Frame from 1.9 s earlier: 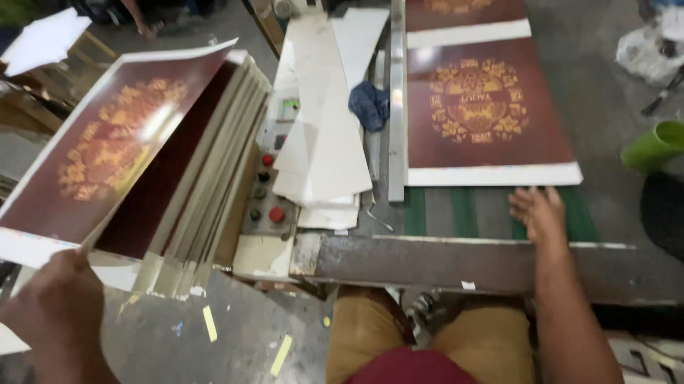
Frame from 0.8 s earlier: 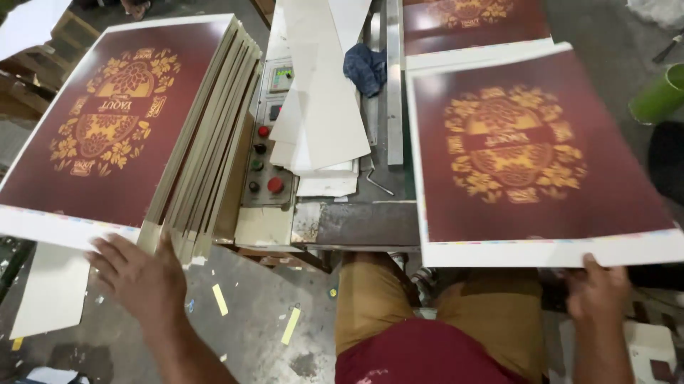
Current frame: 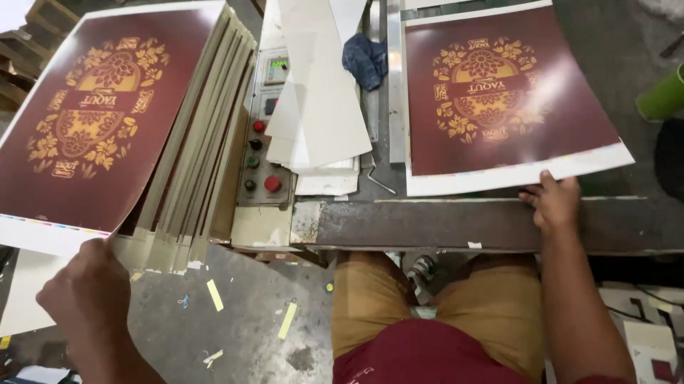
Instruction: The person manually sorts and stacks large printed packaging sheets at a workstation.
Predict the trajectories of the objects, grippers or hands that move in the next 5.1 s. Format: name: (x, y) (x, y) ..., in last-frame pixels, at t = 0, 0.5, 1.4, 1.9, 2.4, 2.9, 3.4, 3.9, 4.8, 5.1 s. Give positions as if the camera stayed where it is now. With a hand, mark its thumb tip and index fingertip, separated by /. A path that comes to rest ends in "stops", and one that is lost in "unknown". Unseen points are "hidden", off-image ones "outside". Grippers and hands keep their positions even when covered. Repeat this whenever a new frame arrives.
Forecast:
maroon and gold printed sheet: (486, 91) (472, 31) (472, 31) hidden hidden hidden hidden hidden hidden hidden
maroon and gold printed sheet: (98, 107) (78, 118) (254, 63) (485, 99) (505, 70) (491, 17) outside outside hidden hidden
maroon and gold printed sheet: hidden hidden (92, 143) (92, 143) (123, 89) (120, 96) (252, 75) (448, 85) (474, 34) outside
maroon and gold printed sheet: hidden hidden (32, 107) (32, 107) (32, 107) (32, 107) (32, 107) (32, 107) (85, 101) (74, 108)
left hand: (99, 258)/(100, 277) (71, 246)/(54, 263) (425, 235)/(419, 217) (243, 242)/(182, 212) (118, 221)/(126, 209) (127, 242)/(128, 228) (355, 219)/(349, 191) (160, 208)/(95, 196) (105, 239)/(90, 233) (71, 227)/(58, 246)
right hand: (543, 171)/(547, 165) (523, 172)/(536, 164) (357, 234)/(367, 204) (562, 228)/(571, 214) (575, 171)/(576, 163) (545, 95)/(543, 91) (388, 230)/(384, 193) (556, 218)/(559, 206) (537, 110)/(538, 105) (527, 144)/(539, 138)

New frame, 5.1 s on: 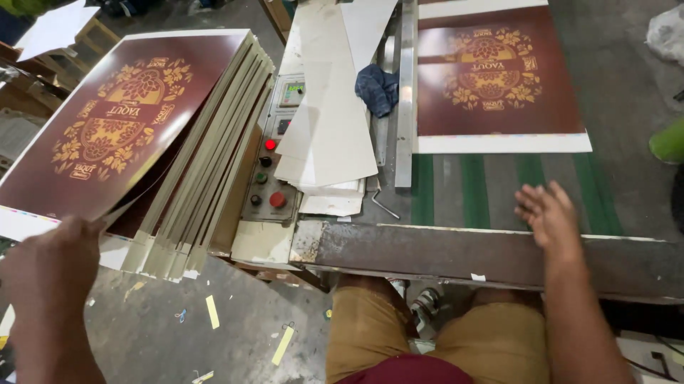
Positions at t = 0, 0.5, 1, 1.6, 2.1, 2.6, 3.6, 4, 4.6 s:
maroon and gold printed sheet: (123, 115) (105, 111) (388, 95) (512, 135) (501, 77) (491, 43) hidden hidden hidden
maroon and gold printed sheet: hidden (147, 95) (147, 95) (147, 95) (142, 100) (82, 113) (519, 143) (505, 106) (483, 57)
maroon and gold printed sheet: hidden hidden hidden hidden hidden (142, 103) (142, 103) (148, 105) (213, 136)
left hand: (98, 224)/(83, 241) (85, 171)/(89, 169) (450, 273)/(435, 228) (147, 223)/(122, 221) (122, 224)/(111, 229) (78, 184)/(98, 186) (145, 231)/(105, 227) (121, 237)/(110, 259) (313, 210)/(307, 218)
right hand: (540, 189)/(552, 184) (479, 249)/(479, 233) (441, 236)/(419, 225) (575, 234)/(574, 228) (562, 150)/(554, 152) (489, 223)/(487, 208) (586, 243)/(589, 237) (566, 179)/(564, 175) (419, 245)/(416, 229)

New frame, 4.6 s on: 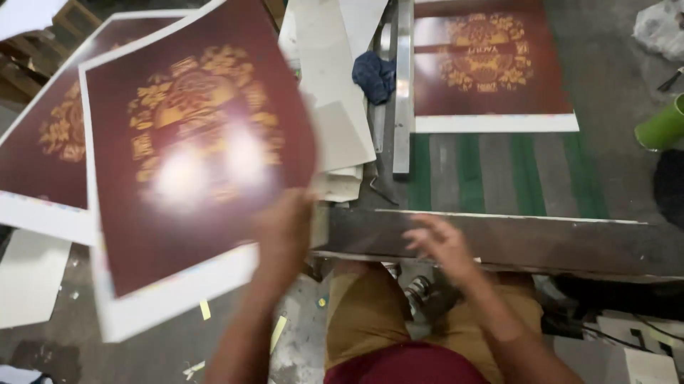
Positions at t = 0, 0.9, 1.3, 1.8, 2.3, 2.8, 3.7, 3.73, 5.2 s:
maroon and gold printed sheet: (203, 123) (501, 151) (500, 128) (470, 64) (470, 64) (470, 64) (470, 64) (470, 64) hidden
maroon and gold printed sheet: (59, 128) (59, 128) (129, 96) (98, 119) (317, 167) (491, 181) (486, 254) stops
maroon and gold printed sheet: hidden hidden hidden (62, 120) (62, 120) (62, 120) (78, 154) (78, 156) (517, 184)
left hand: (309, 202)/(304, 210) (135, 242)/(98, 237) (114, 231)/(107, 234) (114, 226)/(114, 236) (450, 290)/(441, 263) (129, 209)/(78, 206) (109, 224)/(98, 232) (99, 223)/(90, 230) (113, 237)/(74, 229)
right hand: (417, 234)/(414, 218) (595, 266)/(607, 250) (570, 223)/(575, 217) (533, 219)/(537, 206) (418, 279)/(423, 262) (590, 271)/(603, 259) (563, 220)/(588, 216) (559, 227)/(584, 219) (598, 298)/(602, 286)

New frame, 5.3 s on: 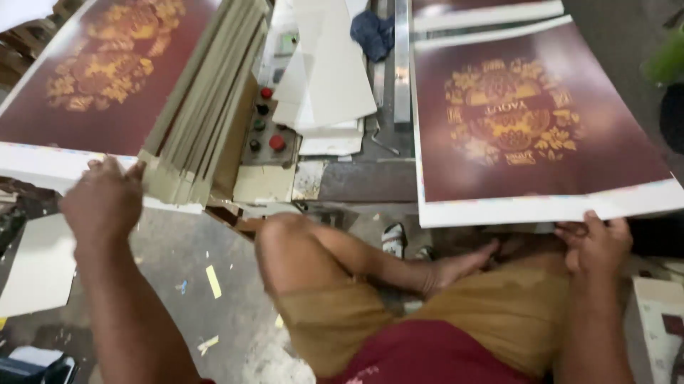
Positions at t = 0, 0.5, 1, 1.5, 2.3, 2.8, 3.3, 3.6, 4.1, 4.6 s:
maroon and gold printed sheet: (511, 112) (505, 55) (497, 7) (497, 7) hidden hidden hidden hidden hidden hidden
maroon and gold printed sheet: (115, 53) (119, 53) (203, 17) (419, 30) outside outside outside outside outside hidden
maroon and gold printed sheet: hidden hidden (72, 39) (72, 39) (163, 3) (177, 14) outside (365, 59) (514, 80) (539, 66)
left hand: (137, 164)/(106, 164) (130, 161)/(115, 181) (302, 156)/(306, 151) (337, 155)/(339, 126) (163, 174)/(164, 185) (157, 166)/(152, 182) (421, 147)/(412, 150) (345, 143)/(339, 125) (179, 180)/(125, 190) (156, 189)/(138, 190)
right hand: (591, 215)/(595, 203) (572, 126)/(568, 125) (457, 169)/(455, 157) (488, 179)/(483, 180) (594, 188)/(597, 180) (581, 173)/(599, 168) (405, 213)/(406, 192) (473, 183)/(471, 178) (608, 211)/(618, 197) (609, 209)/(618, 198)

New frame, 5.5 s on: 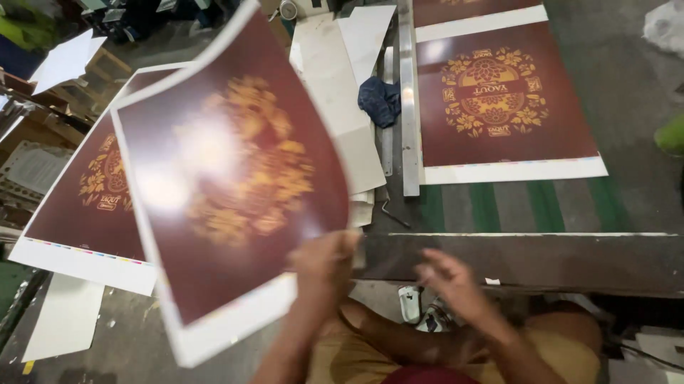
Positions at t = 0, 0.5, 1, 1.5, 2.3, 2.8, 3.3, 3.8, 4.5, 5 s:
maroon and gold printed sheet: (246, 160) (371, 170) (512, 184) (521, 167) (479, 82) (479, 82) (479, 82) hidden hidden hidden
maroon and gold printed sheet: (98, 176) (98, 176) (98, 176) (153, 156) (282, 191) (360, 154) (500, 174) (515, 155) (504, 93) (504, 93)
maroon and gold printed sheet: hidden hidden hidden hidden (138, 153) (138, 153) (138, 153) (138, 153) (198, 156) (304, 155)
left hand: (352, 242)/(349, 241) (271, 259)/(260, 241) (151, 283)/(125, 276) (141, 275)/(140, 295) (417, 279)/(408, 282) (468, 297)/(459, 287) (181, 267)/(142, 265) (156, 285)/(135, 284) (259, 253)/(259, 243) (447, 269)/(428, 254)
right hand: (427, 272)/(423, 253) (483, 253)/(482, 244) (629, 293)/(629, 286) (603, 264)/(610, 256) (418, 289)/(413, 263) (441, 293)/(450, 275) (608, 284)/(619, 268) (610, 249)/(618, 236) (506, 233)/(507, 222) (416, 277)/(417, 268)

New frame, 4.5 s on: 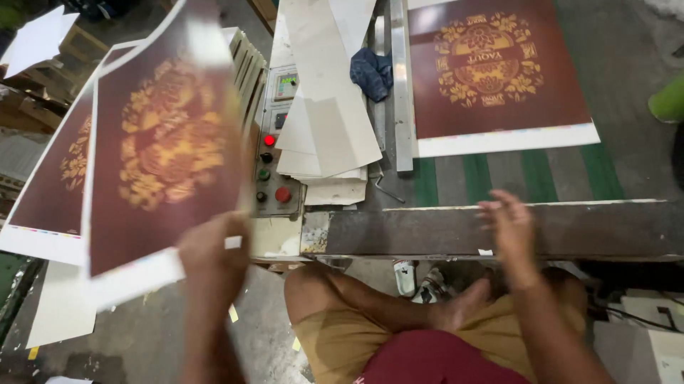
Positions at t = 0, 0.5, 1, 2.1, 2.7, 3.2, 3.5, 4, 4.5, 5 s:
maroon and gold printed sheet: (171, 133) (278, 126) (443, 117) (467, 40) (467, 40) (467, 40) (467, 40) hidden hidden hidden
maroon and gold printed sheet: (64, 160) (64, 160) (64, 160) (122, 135) (272, 151) (454, 125) (491, 140) (487, 90) (433, 5) (433, 5)
maroon and gold printed sheet: hidden hidden hidden (31, 157) (31, 157) (31, 157) (31, 157) (89, 111) (20, 106) (313, 117)
left hand: (246, 232)/(245, 222) (431, 237)/(413, 224) (170, 227)/(133, 221) (174, 221)/(170, 233) (442, 234)/(421, 224) (179, 217)/(157, 218) (145, 250)/(117, 238) (83, 237)/(77, 260) (88, 225)/(98, 223) (422, 243)/(412, 215)
right hand: (492, 203)/(493, 192) (405, 250)/(406, 241) (558, 234)/(563, 224) (557, 143)/(559, 137) (403, 243)/(404, 230) (554, 230)/(556, 220) (599, 250)/(602, 241) (566, 175)/(566, 171) (505, 218)/(507, 203) (405, 252)/(400, 234)

